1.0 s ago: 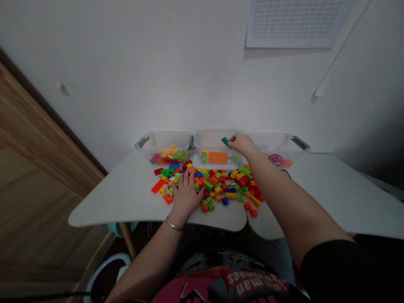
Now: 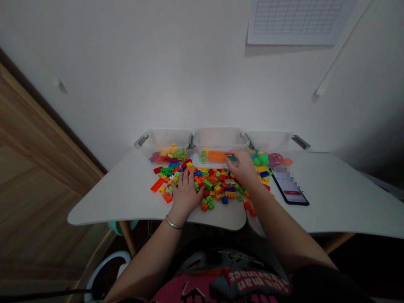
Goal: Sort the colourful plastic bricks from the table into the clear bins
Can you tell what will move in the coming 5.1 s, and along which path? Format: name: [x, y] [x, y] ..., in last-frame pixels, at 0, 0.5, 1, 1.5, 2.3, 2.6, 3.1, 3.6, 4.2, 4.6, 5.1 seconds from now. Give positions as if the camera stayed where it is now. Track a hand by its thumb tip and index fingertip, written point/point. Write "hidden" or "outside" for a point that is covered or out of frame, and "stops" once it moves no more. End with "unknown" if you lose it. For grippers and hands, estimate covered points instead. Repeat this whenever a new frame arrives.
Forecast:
small orange brick: hidden [223, 177] [223, 176] [237, 138] [230, 153] [230, 153] [230, 153] [230, 153] [230, 153] [230, 153] hidden
lime green brick: [244, 169] [244, 169] [244, 169] [244, 169] [244, 169] [244, 169] [244, 169] [244, 169] [244, 168] [245, 167] [246, 148]
right hand: [228, 159]/[224, 155] [223, 179]/[220, 175] [223, 178]/[221, 175] [237, 142]/[238, 137] [234, 140]/[234, 141] [234, 140]/[233, 143] [246, 149]/[245, 146] [248, 171]/[249, 168] [245, 170]/[247, 166] [247, 170]/[247, 170] [250, 155]/[249, 156]

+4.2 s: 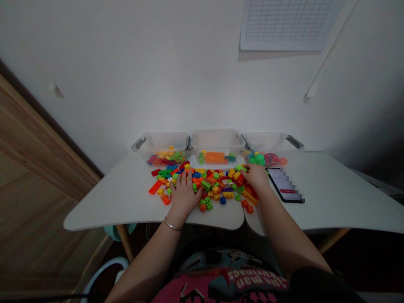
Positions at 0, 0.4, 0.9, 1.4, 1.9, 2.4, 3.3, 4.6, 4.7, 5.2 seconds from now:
lime green brick: [241, 168] [242, 167] [242, 149] [231, 137] [230, 147] [231, 156] stops
flat lime green brick: [206, 184] [206, 184] [206, 184] [206, 184] [206, 184] [206, 184] [206, 184] [238, 133] [236, 134] [230, 143]
right hand: [242, 170]/[244, 167] [244, 171]/[244, 171] [246, 155]/[245, 156] [236, 141]/[232, 138] [235, 143]/[233, 146] [235, 146]/[233, 141] [209, 188]/[209, 184] [237, 137]/[242, 139] [236, 137]/[240, 139] [234, 143]/[236, 144]

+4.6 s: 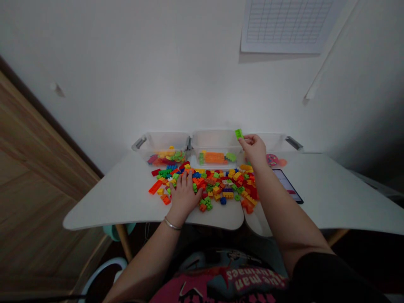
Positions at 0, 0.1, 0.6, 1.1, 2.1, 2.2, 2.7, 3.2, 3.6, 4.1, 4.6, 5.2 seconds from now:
flat lime green brick: [239, 134] [236, 134] [231, 143] [226, 156] [226, 156] [226, 156] [226, 156] [226, 156] [226, 156] [226, 156] hidden hidden
flat light orange brick: [210, 181] [210, 181] [210, 181] [210, 181] [211, 180] [211, 180] [211, 176] [211, 165] [236, 134] [233, 144] [228, 159] hidden
right hand: [238, 138]/[242, 139] [236, 138]/[240, 140] [234, 144]/[236, 145] [238, 139]/[237, 140] [212, 185]/[214, 182] [213, 184]/[214, 182] [214, 179]/[213, 177] [216, 170]/[216, 167] [239, 139]/[240, 138] [235, 144]/[234, 144] [238, 147]/[237, 142] [215, 189]/[212, 185]

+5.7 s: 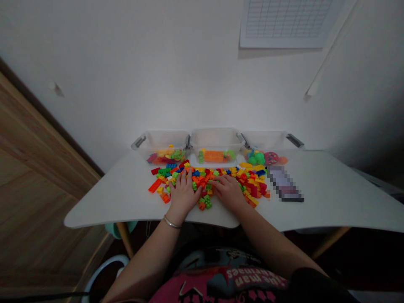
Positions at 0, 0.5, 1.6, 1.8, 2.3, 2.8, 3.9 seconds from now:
yellow brick: [213, 183] [214, 182] [239, 133] [234, 138] [232, 153] stops
right hand: [214, 187]/[209, 184] [218, 183]/[216, 181] [242, 137]/[243, 139] [238, 140]/[239, 143] [238, 139]/[238, 142] [228, 164]/[226, 162] [229, 188]/[225, 184]

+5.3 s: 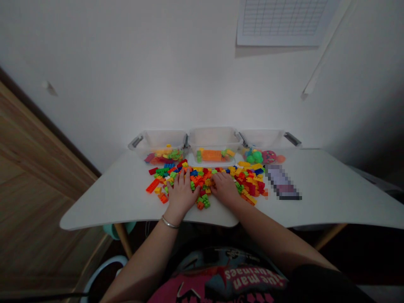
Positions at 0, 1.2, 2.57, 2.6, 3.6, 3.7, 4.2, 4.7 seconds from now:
small yellow brick: [211, 184] [230, 136] [224, 153] [224, 153] hidden hidden hidden hidden
long yellow brick: hidden hidden hidden hidden [229, 169] [231, 154] [226, 139] [223, 154]
right hand: [214, 185]/[212, 183] [227, 139]/[232, 138] [217, 190]/[212, 185] [217, 190]/[212, 185] [226, 170]/[226, 164] [231, 157]/[232, 151] [224, 141]/[224, 136] [224, 142]/[223, 145]

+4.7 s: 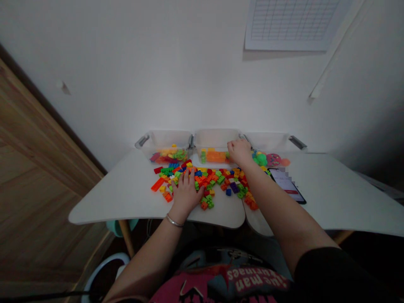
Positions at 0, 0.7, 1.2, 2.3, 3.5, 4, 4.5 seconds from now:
small pale orange brick: hidden hidden [216, 191] [229, 167] [231, 157] stops
square lime green brick: [210, 201] [210, 201] [210, 201] [210, 201] [210, 201] [210, 201] [215, 195]
right hand: [229, 143]/[228, 147] [213, 182]/[210, 179] [218, 191]/[215, 190] [226, 169]/[227, 164] [229, 146]/[232, 138] [206, 200]/[208, 186] [208, 196]/[209, 190]

